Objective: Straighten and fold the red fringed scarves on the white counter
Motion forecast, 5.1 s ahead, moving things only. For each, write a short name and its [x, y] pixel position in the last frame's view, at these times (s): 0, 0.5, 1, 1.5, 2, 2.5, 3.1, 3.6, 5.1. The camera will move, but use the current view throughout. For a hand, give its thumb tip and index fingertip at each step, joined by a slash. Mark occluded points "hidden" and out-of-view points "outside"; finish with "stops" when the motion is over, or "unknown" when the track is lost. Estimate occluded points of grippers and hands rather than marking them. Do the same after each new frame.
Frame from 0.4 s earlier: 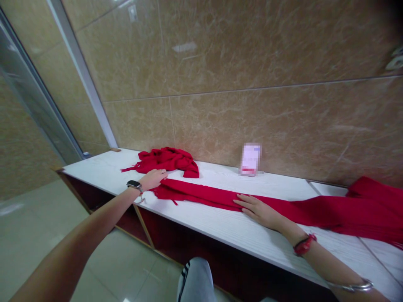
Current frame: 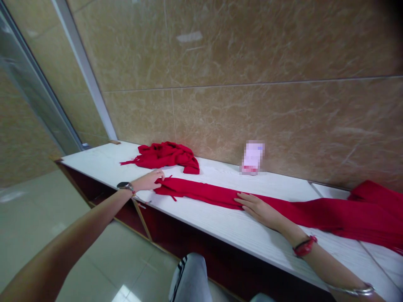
long red fringed scarf: [268, 201] [264, 202] [265, 203] [268, 203] [269, 202] [271, 202] [271, 202] [270, 203] [251, 203]
left hand: [159, 183]/[162, 182] [162, 186]/[178, 181] [159, 190]/[175, 188] [203, 198]/[213, 197] [214, 194]/[216, 193] [191, 193]/[211, 194] [224, 203]/[231, 198] [215, 200]/[220, 202] [235, 214]/[244, 207]
right hand: [243, 207]/[234, 200] [242, 207]/[229, 200] [242, 209]/[230, 203] [242, 210]/[232, 203] [240, 210]/[235, 192] [249, 207]/[234, 202] [241, 208]/[231, 202] [244, 208]/[231, 204] [252, 201]/[249, 189]

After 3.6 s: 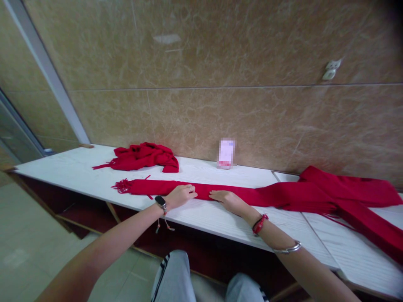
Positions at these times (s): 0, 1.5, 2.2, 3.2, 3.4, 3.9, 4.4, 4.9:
long red fringed scarf: [238, 192] [223, 194] [221, 193] [233, 194] [233, 194] [232, 194] [239, 194] [230, 195]
left hand: [192, 196]/[197, 197] [209, 206]/[217, 198] [197, 199]/[203, 192] [211, 194]/[214, 186] [211, 194]/[214, 186] [211, 193]/[214, 186] [174, 195]/[177, 185] [158, 190]/[169, 184]
right hand: [217, 199]/[207, 197] [225, 193]/[222, 182] [227, 195]/[224, 191] [260, 194]/[257, 186] [278, 191]/[272, 181] [245, 189]/[241, 178] [216, 196]/[212, 187] [194, 196]/[191, 187]

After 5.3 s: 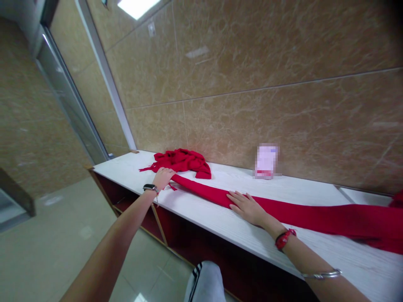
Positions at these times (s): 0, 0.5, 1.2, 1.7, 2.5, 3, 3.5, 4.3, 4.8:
long red fringed scarf: [276, 211] [277, 210] [278, 210] [284, 211] [279, 208] [279, 206] [277, 206] [283, 206] [275, 205]
right hand: [230, 206]/[226, 196] [230, 207]/[227, 196] [231, 206]/[226, 196] [238, 200]/[235, 190] unknown

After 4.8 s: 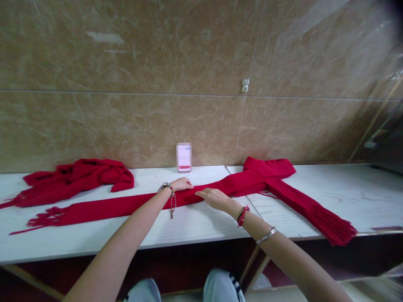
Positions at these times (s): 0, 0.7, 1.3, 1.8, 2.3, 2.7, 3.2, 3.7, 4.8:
long red fringed scarf: [191, 195] [191, 193] [190, 195] [192, 184] [201, 171] [246, 172] [247, 179] stops
left hand: [194, 188]/[191, 191] [197, 185]/[194, 189] [194, 188]/[194, 189] [196, 177]/[197, 176] [205, 161]/[206, 161] [249, 156]/[247, 152] [240, 182]/[240, 172] [244, 181]/[243, 175] [233, 187]/[245, 182]
right hand: [204, 197]/[197, 196] [199, 202]/[195, 200] [198, 197]/[196, 198] [201, 188]/[195, 184] [214, 171]/[203, 168] [263, 166]/[247, 161] [259, 176]/[247, 170] [259, 179]/[251, 174] [263, 182]/[252, 176]

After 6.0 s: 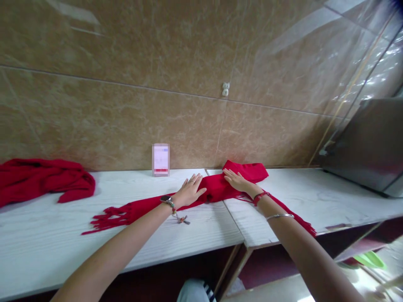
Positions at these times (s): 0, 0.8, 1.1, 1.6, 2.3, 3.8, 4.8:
long red fringed scarf: [217, 187] [211, 189] [210, 190] [209, 191] [204, 191] stops
left hand: [205, 189]/[203, 177] [156, 216]/[162, 198] [142, 209]/[140, 208] [116, 210]/[113, 210] [126, 215]/[133, 210] [119, 218]/[125, 215] [112, 217]/[122, 219]
right hand: [226, 179]/[221, 174] [168, 202]/[166, 193] [172, 201]/[169, 195] [172, 200]/[168, 196] [161, 216]/[155, 207] stops

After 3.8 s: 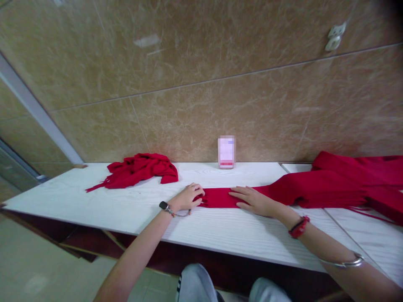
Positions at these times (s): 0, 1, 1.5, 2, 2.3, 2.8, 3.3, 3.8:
left hand: [201, 200]/[204, 198] [197, 198]/[204, 201] [190, 196]/[199, 195] [190, 195]/[198, 194] [180, 189]/[181, 193] [193, 201]/[194, 206] [191, 198]/[194, 203] [193, 193]/[198, 195]

